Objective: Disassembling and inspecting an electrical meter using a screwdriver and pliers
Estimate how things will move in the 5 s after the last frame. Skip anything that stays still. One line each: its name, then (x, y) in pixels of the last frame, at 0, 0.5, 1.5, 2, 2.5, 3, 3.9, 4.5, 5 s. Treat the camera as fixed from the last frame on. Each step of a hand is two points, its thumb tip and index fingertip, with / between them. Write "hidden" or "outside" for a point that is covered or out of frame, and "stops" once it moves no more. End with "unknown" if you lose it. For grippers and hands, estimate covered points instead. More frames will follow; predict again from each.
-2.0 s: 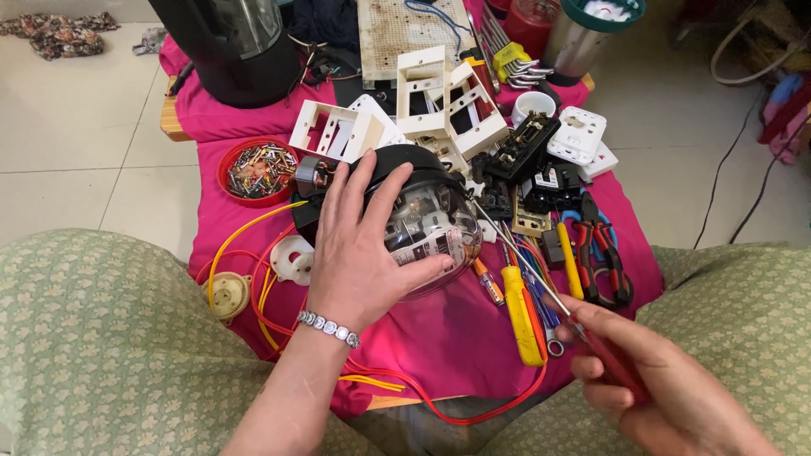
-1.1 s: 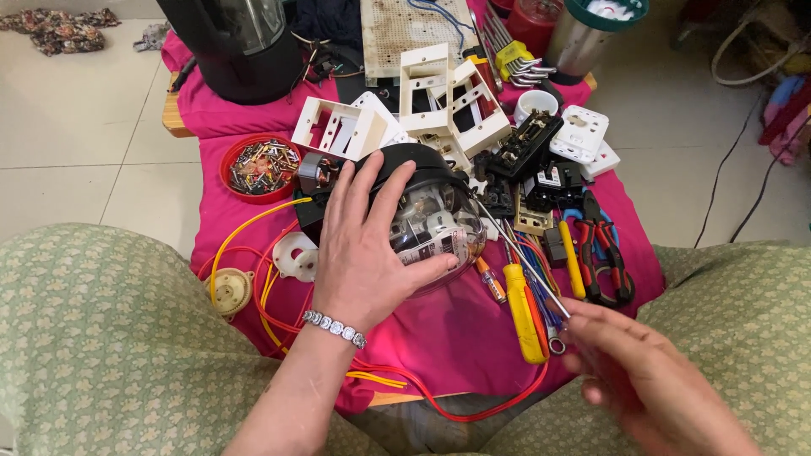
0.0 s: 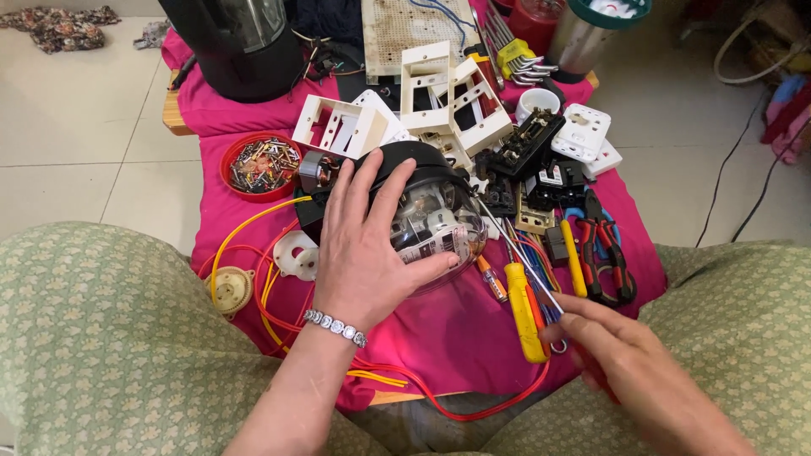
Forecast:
long red-handled screwdriver: (558, 307) (554, 304) (562, 312) (533, 224) (507, 185) (537, 208) (484, 177) stops
black electric meter body with white faceplate: (389, 195) (389, 195) (388, 195) (390, 198) (391, 200) (392, 199) (404, 209) (411, 208) (414, 209)
clear glass meter cover with black rim: (432, 220) (431, 221) (431, 221) (433, 223) (431, 224) (433, 224) (436, 242) (442, 250) (434, 249)
left hand: (451, 262)/(411, 164) (450, 263)/(410, 165) (452, 265)/(411, 167) (453, 265)/(411, 167) (453, 269)/(412, 168) (453, 267)/(413, 169) (471, 276)/(435, 176) (438, 230)/(430, 188) (400, 193)/(398, 188)
right hand: (568, 320)/(550, 304) (564, 318)/(547, 307) (562, 331)/(547, 297) (516, 230)/(506, 244) (485, 201)/(482, 207) (517, 216)/(514, 227) (464, 208)/(471, 192) (462, 223)/(469, 204) (454, 226)/(462, 205)

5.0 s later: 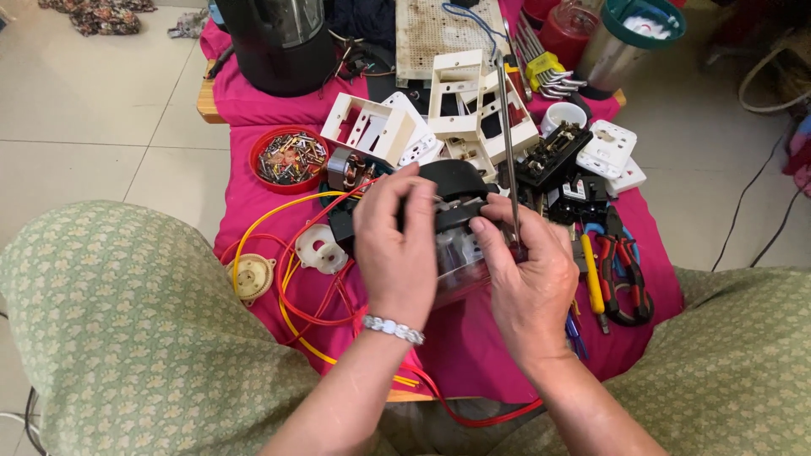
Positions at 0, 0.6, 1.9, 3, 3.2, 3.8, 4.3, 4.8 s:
long red-handled screwdriver: (512, 181) (507, 177) (524, 197) (553, 209) (554, 205) (560, 205) (565, 215) (585, 248)
black electric meter body with white faceplate: (440, 210) (420, 213) (440, 220) (422, 188) (419, 184) (413, 185) (416, 192) (416, 192)
clear glass meter cover with black rim: (456, 252) (439, 253) (453, 265) (453, 274) (453, 272) (457, 273) (461, 280) (479, 302)
left hand: (428, 194)/(425, 189) (303, 182)/(289, 162) (426, 220)/(411, 172) (389, 136)/(380, 124) (381, 136)/(370, 135) (346, 128)/(343, 128) (344, 218)/(338, 239) (428, 282)/(418, 288)
right hand: (478, 230)/(487, 210) (476, 228)/(484, 208) (480, 235)/(498, 203) (504, 253)/(515, 220) (504, 251)/(514, 220) (510, 254)/(521, 222) (518, 261)/(529, 231) (562, 286)/(555, 255)

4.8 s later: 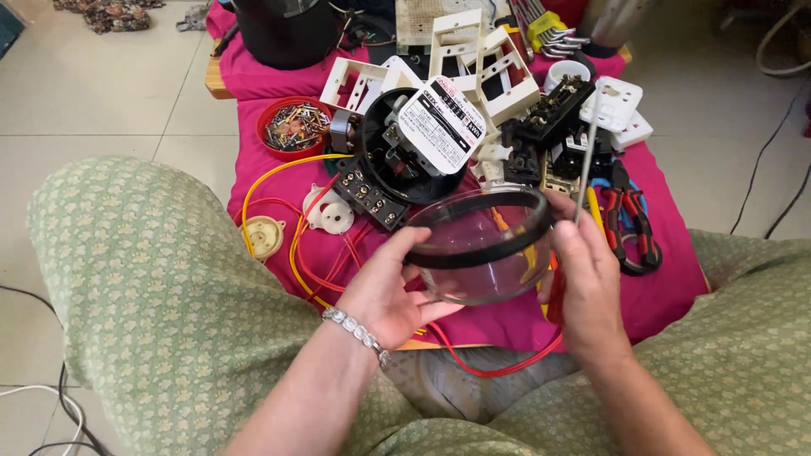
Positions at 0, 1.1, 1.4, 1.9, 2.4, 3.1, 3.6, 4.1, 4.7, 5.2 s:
long red-handled screwdriver: (583, 187) (594, 204) (601, 192) (615, 193) (589, 201) (643, 185) (657, 202) (641, 192) (580, 168) (565, 167)
clear glass meter cover with black rim: (482, 247) (502, 277) (507, 280) (506, 273) (507, 283) (519, 286) (451, 266) (217, 135) (241, 90) (278, 76)
left hand: (431, 225)/(424, 241) (469, 289)/(430, 226) (435, 250)/(426, 236) (441, 250)/(427, 223) (438, 255)/(428, 225) (439, 255)/(435, 219) (349, 233)/(361, 198) (160, 164)/(156, 152) (197, 98)/(168, 99) (237, 89)/(224, 96)
right hand: (561, 224)/(554, 199) (554, 260)/(559, 220) (563, 254)/(563, 216) (564, 246)/(570, 208) (559, 236)/(563, 224) (582, 234)/(579, 221) (646, 196)/(593, 199) (627, 192)/(581, 195) (564, 175)/(535, 180) (547, 172)/(523, 177)

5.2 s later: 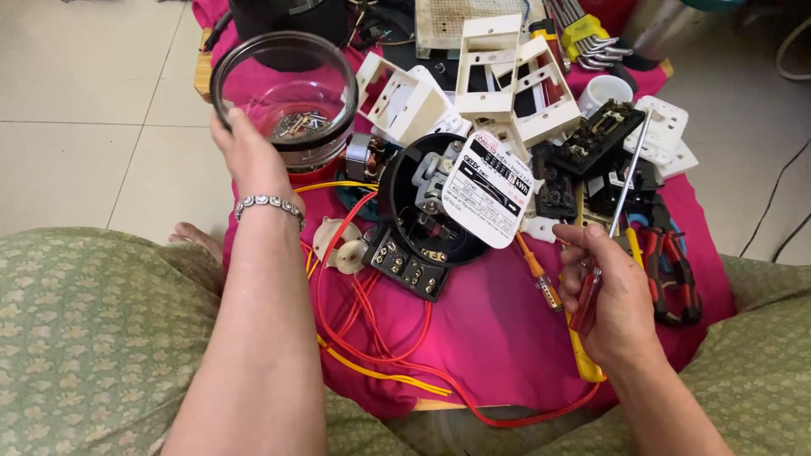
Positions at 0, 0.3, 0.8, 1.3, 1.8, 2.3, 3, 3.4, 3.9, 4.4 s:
long red-handled screwdriver: (616, 222) (623, 223) (593, 255) (525, 227) (551, 207) (551, 208) (543, 238) (574, 205) (590, 170) (590, 162)
black electric meter body with white faceplate: (450, 203) (450, 203) (450, 203) (456, 193) (477, 185) (483, 239) (480, 241) (497, 238) (503, 227) (498, 211)
clear glass meter cover with black rim: (286, 101) (288, 100) (296, 118) stops
left hand: (235, 106)/(219, 108) (224, 102)/(213, 111) (338, 159)/(317, 143) (410, 206)/(379, 199) (424, 215)/(395, 206) (434, 283)/(415, 287) (418, 255)/(398, 237) (435, 260)/(423, 236) (435, 226)/(427, 194) (429, 184)/(417, 172)
right hand: (596, 227)/(562, 225) (596, 232)/(564, 229) (558, 270)/(545, 260) (496, 236)/(498, 235) (525, 228)/(521, 228) (548, 250)/(541, 244) (530, 255)/(534, 236) (548, 247)/(552, 227) (558, 212)/(563, 194) (552, 193)/(557, 180)

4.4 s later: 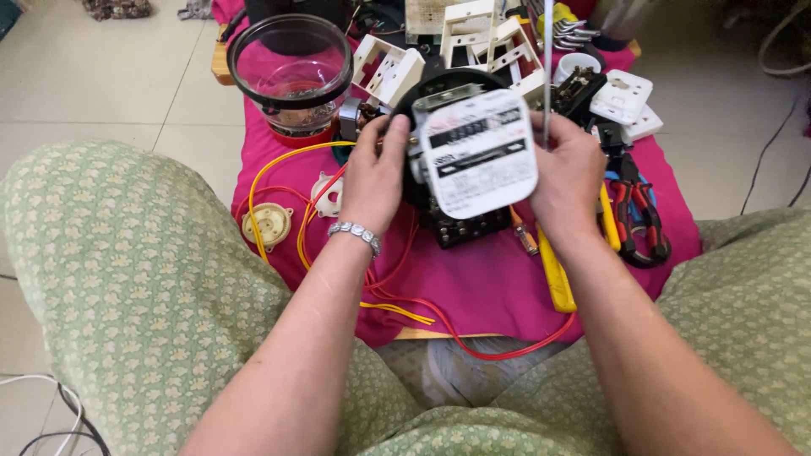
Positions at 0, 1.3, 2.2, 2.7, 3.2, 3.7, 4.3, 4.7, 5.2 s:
long red-handled screwdriver: (547, 101) hidden hidden (531, 170) (530, 225) (513, 221) (521, 236) (539, 237) (527, 219)
black electric meter body with white faceplate: (471, 152) (440, 226) (459, 148) (397, 140) (387, 143) (388, 144) (404, 151) (416, 158) (406, 157)
left hand: (405, 117)/(399, 119) (469, 156)/(448, 153) (422, 149)/(428, 171) (369, 154)/(400, 158) (371, 163)/(394, 155) (375, 161)/(394, 160) (371, 150)/(401, 157) (383, 149)/(399, 166) (368, 154)/(403, 160)
right hand: (516, 132)/(521, 121) (501, 185)/(492, 204) (534, 156)/(507, 176) (524, 193)/(538, 162) (538, 253)/(529, 218) (525, 242)/(513, 216) (533, 225)/(512, 210) (546, 219)/(523, 215) (540, 215)/(522, 201)

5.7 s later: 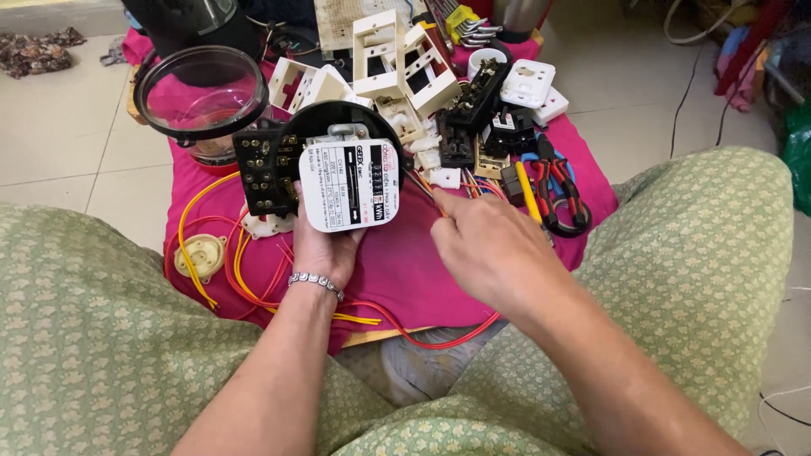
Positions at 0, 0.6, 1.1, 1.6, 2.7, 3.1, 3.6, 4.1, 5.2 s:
long red-handled screwdriver: (433, 199) (439, 200) (441, 198) (440, 199) (449, 188) (446, 189) (444, 191) (429, 186) (438, 202)
left hand: (295, 172)/(331, 177) (305, 178)/(326, 179) (307, 181)/(329, 178) (305, 180)/(330, 176) (296, 167)/(322, 183) (286, 171)/(326, 178) (302, 181)/(332, 167) (313, 186)/(329, 172) (314, 187)/(326, 174)
right hand: (446, 231)/(429, 207) (458, 217)/(440, 212) (456, 213)/(437, 202) (457, 213)/(439, 204) (463, 207)/(444, 187) (461, 210)/(443, 183) (458, 211)/(451, 190) (465, 217)/(438, 187) (454, 221)/(447, 207)

